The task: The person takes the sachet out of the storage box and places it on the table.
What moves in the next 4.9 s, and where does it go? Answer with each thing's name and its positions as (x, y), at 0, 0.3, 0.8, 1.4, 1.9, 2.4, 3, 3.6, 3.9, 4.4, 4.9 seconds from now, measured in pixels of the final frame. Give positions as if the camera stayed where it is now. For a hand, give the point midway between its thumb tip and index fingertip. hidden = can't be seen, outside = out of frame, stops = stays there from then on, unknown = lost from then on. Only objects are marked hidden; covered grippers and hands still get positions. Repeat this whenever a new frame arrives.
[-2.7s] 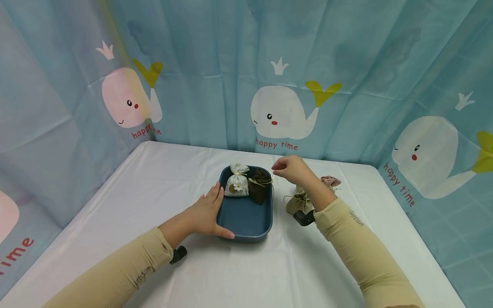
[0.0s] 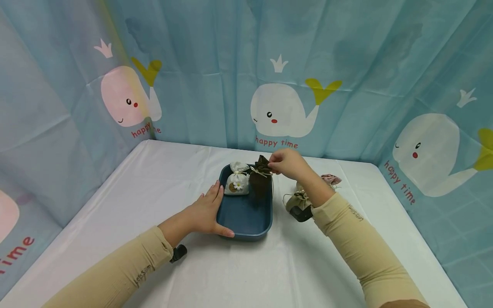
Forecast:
dark brown sachet: (260, 181) (264, 174) (273, 172) (291, 168) (307, 168) (324, 176) (330, 191) (330, 198) (330, 201) (327, 205) (324, 207)
right hand: (264, 167) (269, 162) (281, 160) (300, 155) (318, 156) (337, 164) (342, 179) (342, 188) (340, 191) (336, 194) (333, 196)

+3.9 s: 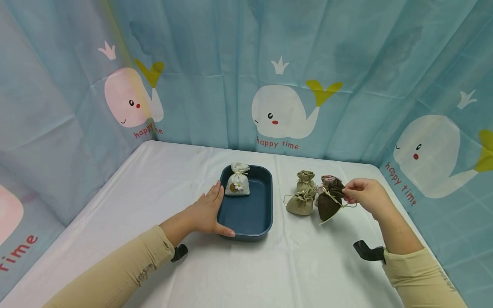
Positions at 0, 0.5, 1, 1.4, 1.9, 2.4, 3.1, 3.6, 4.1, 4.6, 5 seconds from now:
dark brown sachet: (330, 201) (327, 205) (324, 207) (322, 209) (323, 210) (328, 208) stops
right hand: (340, 192) (336, 195) (333, 197) (330, 200) (330, 201) (336, 196) (333, 186) (320, 172) (303, 162) (287, 158) (268, 159)

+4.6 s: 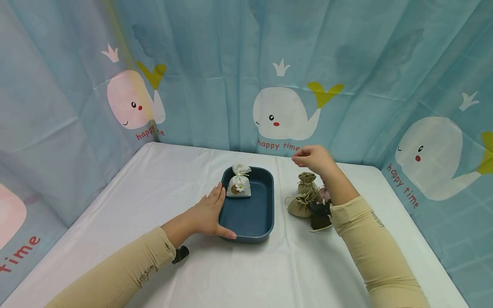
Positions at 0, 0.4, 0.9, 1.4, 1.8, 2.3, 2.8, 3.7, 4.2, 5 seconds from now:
white embroidered sachet: (240, 182) (240, 182) (240, 182) (240, 182) (240, 182) (240, 182) (240, 182) (239, 183) (242, 182) (249, 175)
right hand: (288, 159) (269, 161) (253, 163) (248, 162) (248, 166) (246, 169) (242, 170) (240, 172) (242, 172) (248, 163)

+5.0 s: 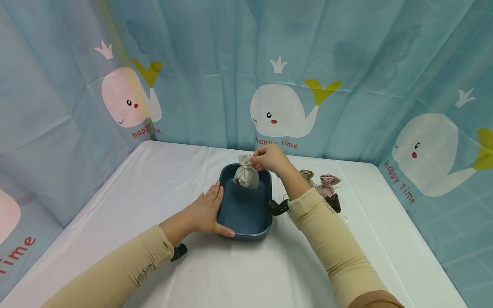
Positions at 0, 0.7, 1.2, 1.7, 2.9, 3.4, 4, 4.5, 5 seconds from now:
white embroidered sachet: (246, 174) (272, 161) (307, 163) (343, 166) (354, 192) (348, 199) (345, 203) stops
right hand: (246, 161) (275, 149) (314, 148) (352, 150) (364, 177) (355, 186) (344, 196) (352, 196) (347, 179)

